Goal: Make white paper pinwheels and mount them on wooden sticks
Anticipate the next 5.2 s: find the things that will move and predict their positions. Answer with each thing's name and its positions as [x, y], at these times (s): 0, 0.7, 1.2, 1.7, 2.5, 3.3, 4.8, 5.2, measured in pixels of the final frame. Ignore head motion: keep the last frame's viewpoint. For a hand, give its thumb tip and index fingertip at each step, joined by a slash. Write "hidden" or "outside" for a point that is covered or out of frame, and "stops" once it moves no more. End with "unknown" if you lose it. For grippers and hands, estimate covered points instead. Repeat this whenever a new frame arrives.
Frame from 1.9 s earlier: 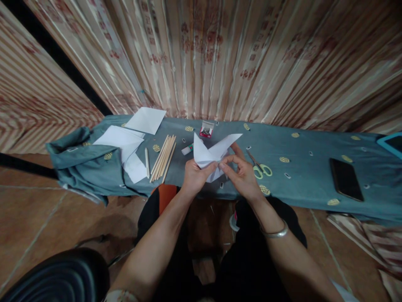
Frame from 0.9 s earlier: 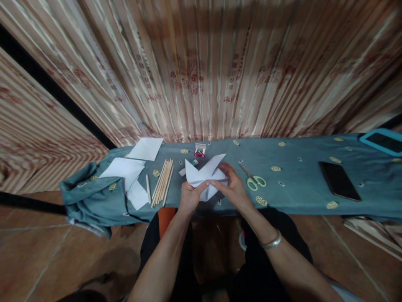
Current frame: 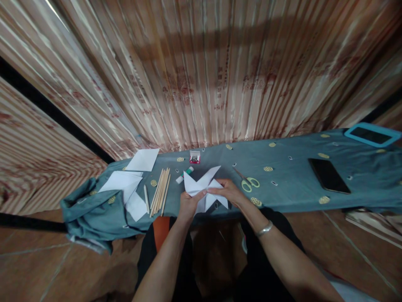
white paper pinwheel: [205, 190] [206, 189] [205, 189] [206, 190] [205, 189] [204, 190] [207, 179] [207, 177]
left hand: [209, 191]/[205, 187] [208, 191]/[204, 187] [208, 191]/[204, 188] [207, 190]/[203, 187] [207, 190]/[202, 187] [208, 193]/[204, 188] [191, 194]/[188, 183] [181, 192]/[182, 186]
right hand: [207, 191]/[207, 189] [207, 192]/[207, 189] [207, 192]/[206, 188] [207, 192]/[205, 186] [207, 191]/[206, 188] [206, 192]/[206, 189] [208, 179]/[209, 177] [208, 178]/[209, 176]

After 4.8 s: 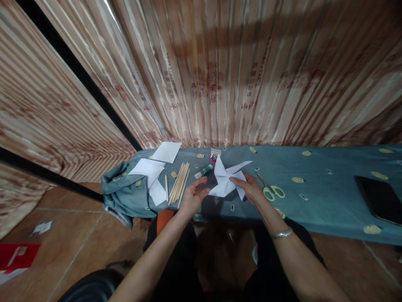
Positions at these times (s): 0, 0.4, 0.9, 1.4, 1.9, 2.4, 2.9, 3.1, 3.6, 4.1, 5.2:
white paper pinwheel: [227, 178] [227, 177] [226, 177] [227, 177] [230, 190] [243, 199] [243, 195] [245, 195] [243, 195] [235, 178] [225, 195]
wooden stick: [184, 188] [184, 188] [183, 187] [184, 188] [211, 173] [227, 171] [233, 176] [236, 176] [237, 176] hidden [214, 228]
left hand: [211, 190]/[208, 179] [200, 186]/[201, 180] [185, 183]/[186, 183] [187, 183]/[187, 185] [211, 183]/[207, 183] [223, 187]/[219, 190] [224, 193]/[219, 199] [225, 194]/[219, 198] [226, 196]/[219, 196] [222, 191]/[223, 191] [223, 213]/[221, 212]
right hand: [230, 178]/[230, 176] [229, 177]/[230, 175] [228, 178]/[229, 176] [228, 179]/[229, 176] [232, 188]/[231, 188] [244, 195]/[236, 189] [248, 190]/[242, 184] [247, 191]/[243, 184] [247, 192]/[243, 185] [236, 177]/[235, 177] [228, 197]/[229, 195]

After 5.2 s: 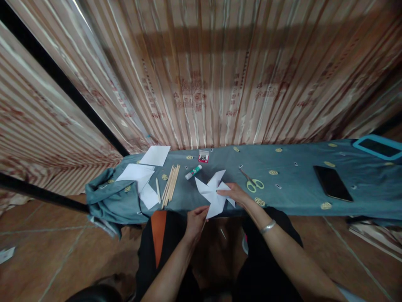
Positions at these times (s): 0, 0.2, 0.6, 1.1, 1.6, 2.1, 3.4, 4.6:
white paper pinwheel: [214, 192] [214, 192] [214, 189] [218, 179] [218, 176] [219, 177] [215, 200] [217, 200]
wooden stick: [206, 218] [206, 218] [207, 213] [213, 201] [212, 199] [212, 200] [211, 229] [216, 223]
left hand: [213, 208]/[211, 207] [213, 208]/[211, 207] [213, 207]/[212, 204] [215, 204]/[214, 203] [216, 201]/[215, 200] [216, 202]/[215, 200] [213, 230]/[217, 230] [219, 227]/[222, 229]
right hand: [216, 193]/[217, 192] [216, 193]/[218, 192] [217, 189]/[218, 188] [220, 180]/[219, 179] [221, 177]/[220, 177] [223, 176]/[222, 175] [218, 200]/[221, 199] [217, 200]/[222, 198]

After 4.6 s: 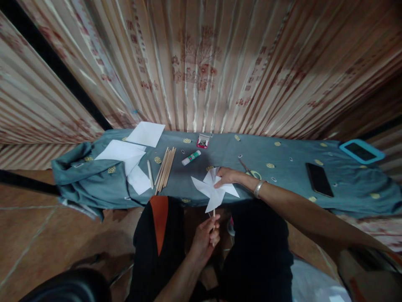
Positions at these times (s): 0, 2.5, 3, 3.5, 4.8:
white paper pinwheel: [214, 188] [225, 124] [229, 125] hidden [227, 126]
wooden stick: [214, 212] [223, 155] [223, 156] hidden [222, 152]
left hand: [218, 217]/[219, 217] [228, 154]/[224, 152] [228, 155]/[223, 152] unknown

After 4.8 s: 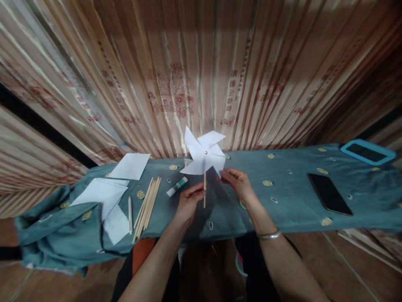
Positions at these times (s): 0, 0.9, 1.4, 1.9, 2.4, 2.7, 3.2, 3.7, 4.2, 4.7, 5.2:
white paper pinwheel: [205, 153] [208, 153] [220, 159] [213, 156] [205, 153] [205, 153] [206, 153] [208, 153] [219, 158] [213, 156] [209, 155]
wooden stick: [205, 181] [206, 186] [211, 192] [208, 185] [204, 181] [204, 181] [205, 182] [205, 185] [211, 190] [208, 184] [206, 183]
left hand: [208, 191]/[205, 183] [209, 192]/[206, 184] [214, 197]/[212, 190] [210, 194]/[207, 187] [207, 191]/[204, 184] [207, 190]/[204, 183] [208, 190]/[204, 184] [208, 191]/[205, 184] [213, 197]/[211, 190] [210, 193]/[207, 187] [209, 192]/[206, 186]
right hand: [220, 172]/[220, 175] [208, 181]/[207, 185] [246, 160]/[245, 158] [235, 165]/[236, 167] [219, 173]/[221, 177] [214, 175]/[216, 181] [210, 178]/[213, 184] [224, 169]/[226, 177] [240, 163]/[239, 164] [231, 169]/[232, 171] [219, 174]/[223, 181]

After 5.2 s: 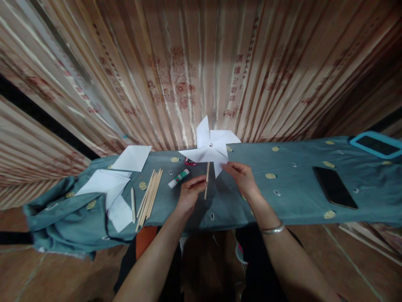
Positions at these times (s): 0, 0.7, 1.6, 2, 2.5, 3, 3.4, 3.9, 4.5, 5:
white paper pinwheel: [210, 146] [213, 147] [220, 150] [213, 146] [209, 146] [209, 145] [212, 146] [217, 149] [217, 148] [211, 147]
wooden stick: [207, 174] [209, 179] [212, 181] [208, 176] [206, 175] [207, 175] [208, 178] [211, 182] [211, 179] [208, 175]
right hand: [221, 165]/[225, 173] [213, 170]/[215, 178] [243, 157]/[243, 158] [232, 161]/[233, 163] [220, 167]/[225, 172] [215, 169]/[220, 177] [213, 170]/[217, 177] [246, 154]/[247, 154] [237, 159]/[238, 161] [222, 166]/[225, 171]

